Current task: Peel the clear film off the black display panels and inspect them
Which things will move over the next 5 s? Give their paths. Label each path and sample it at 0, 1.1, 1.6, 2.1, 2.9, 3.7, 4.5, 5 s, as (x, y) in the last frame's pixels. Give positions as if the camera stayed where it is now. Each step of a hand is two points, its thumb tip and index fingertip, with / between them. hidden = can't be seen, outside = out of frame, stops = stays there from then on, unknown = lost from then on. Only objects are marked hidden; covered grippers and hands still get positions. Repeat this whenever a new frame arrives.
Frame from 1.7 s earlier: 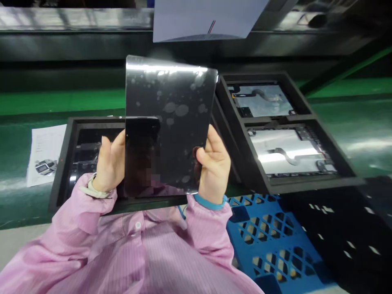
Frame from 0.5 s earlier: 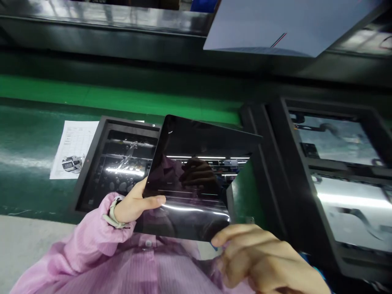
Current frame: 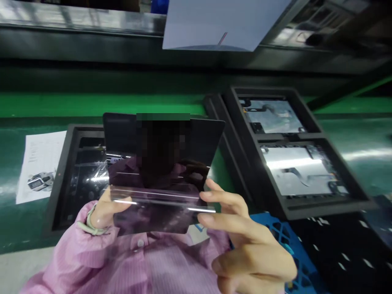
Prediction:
black display panel: (160, 173) (157, 159) (153, 163) (154, 160) (134, 156) (138, 163) (171, 180) (170, 186)
clear protective film: (162, 200) hidden (154, 191) (132, 177) (123, 157) (99, 166) (171, 180) (170, 187)
black foam tray: (104, 180) (104, 180) (104, 180) (104, 180) (104, 180) (104, 180) (104, 180) (142, 185)
black display panel: (89, 176) (89, 176) (89, 176) (89, 176) (89, 176) (89, 176) (89, 176) (106, 187)
left hand: (135, 196)/(137, 195) (123, 162)/(126, 165) (127, 163)/(136, 166) (97, 161)/(112, 155) (96, 177)/(131, 155) (106, 168)/(132, 151) (108, 214)/(107, 194) (67, 222)/(66, 208)

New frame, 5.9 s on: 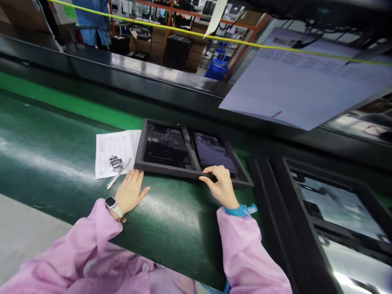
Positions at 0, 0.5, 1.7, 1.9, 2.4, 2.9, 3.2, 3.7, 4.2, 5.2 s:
black display panel: (214, 153) (210, 147) (199, 130) stops
clear protective film: (214, 153) (210, 147) (199, 130) stops
black foam tray: (191, 151) (188, 146) (124, 128) stops
black display panel: (167, 145) (165, 138) (106, 121) stops
black foam tray: (343, 237) (343, 237) (343, 237) (375, 252) (385, 260) (228, 238) (193, 216) (191, 218) (193, 214) (193, 214)
black display panel: (334, 204) (334, 204) (334, 204) (341, 207) (340, 208) (184, 197) (156, 192) (157, 199) (158, 204) (158, 204)
display panel with silver back: (358, 270) (358, 270) (358, 270) outside outside outside (239, 245) (226, 234) stops
metal tally counter: (116, 163) (116, 163) (116, 163) (116, 163) (116, 163) (116, 163) (116, 163) (116, 163) (58, 157) (60, 157)
left hand: (147, 185)/(144, 171) (129, 202)/(127, 187) (88, 189)/(91, 180) (108, 184)/(102, 170) (110, 176)/(102, 159) (147, 184)/(147, 188) (119, 198)/(124, 194) (67, 168)/(44, 149) (62, 155)/(49, 146) (61, 158)/(56, 147)
right hand: (200, 174)/(202, 176) (197, 161)/(201, 162) (209, 177)/(217, 165) (280, 221)/(316, 219) (314, 246)/(319, 239) outside/(205, 284) (192, 278)/(182, 264) (191, 267)/(189, 264) (191, 271)/(190, 268) (190, 271)/(192, 268)

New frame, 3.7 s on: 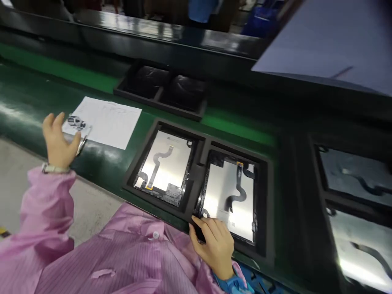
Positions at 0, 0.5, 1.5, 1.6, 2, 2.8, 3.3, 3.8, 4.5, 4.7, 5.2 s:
black display panel: (165, 166) (167, 170) (167, 170) (167, 170) (167, 170) (166, 161) (176, 158) (176, 173) (174, 152) (172, 147) (171, 146)
clear protective film: hidden hidden hidden hidden hidden hidden hidden (178, 172) (177, 156) (174, 158) (174, 155)
metal tally counter: (77, 123) (76, 124) (78, 126) (77, 125) (74, 112) (117, 129) stops
left hand: (84, 133)/(63, 115) (78, 123)/(67, 116) (79, 128)/(73, 117) (79, 128)/(72, 116) (83, 119)/(61, 98) (154, 179)/(156, 155) (156, 174)/(150, 143) unknown
right hand: (193, 220)/(191, 218) (192, 223)/(191, 220) (192, 222)/(194, 221) (192, 222)/(194, 220) (191, 222)/(194, 219) (172, 167)/(187, 160) (193, 162)/(198, 159) (216, 174)/(209, 180) (153, 192)/(163, 171) (158, 188)/(158, 185) (177, 176)/(175, 180)

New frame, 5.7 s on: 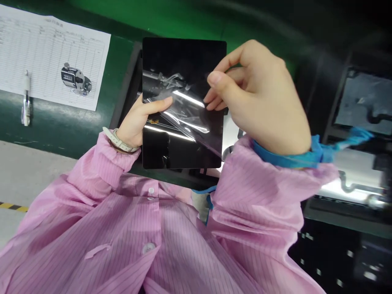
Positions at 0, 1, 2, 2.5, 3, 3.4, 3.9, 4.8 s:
black display panel: (183, 103) (179, 90) (168, 81) (182, 79) (185, 88) (189, 86) (193, 79) hidden
clear protective film: (181, 110) (191, 94) (160, 67) (155, 64) (153, 71) (152, 75) (154, 66) hidden
left hand: (172, 100)/(174, 93) (162, 83)/(167, 84) (140, 70)/(159, 74) (157, 103)/(155, 91) unknown
right hand: (211, 79)/(218, 79) (233, 165)/(219, 160) (171, 157)/(166, 161) (151, 178)/(151, 169) (248, 123)/(234, 116) (253, 133)/(247, 120) (256, 141)/(253, 126) unknown

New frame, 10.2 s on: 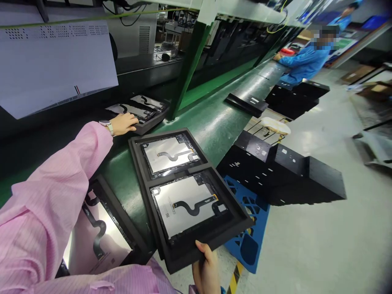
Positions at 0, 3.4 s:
black foam tray with two panels: (138, 110) (165, 202)
left hand: (135, 129)/(136, 126) outside
right hand: (196, 238)/(196, 230) (172, 271)/(174, 218)

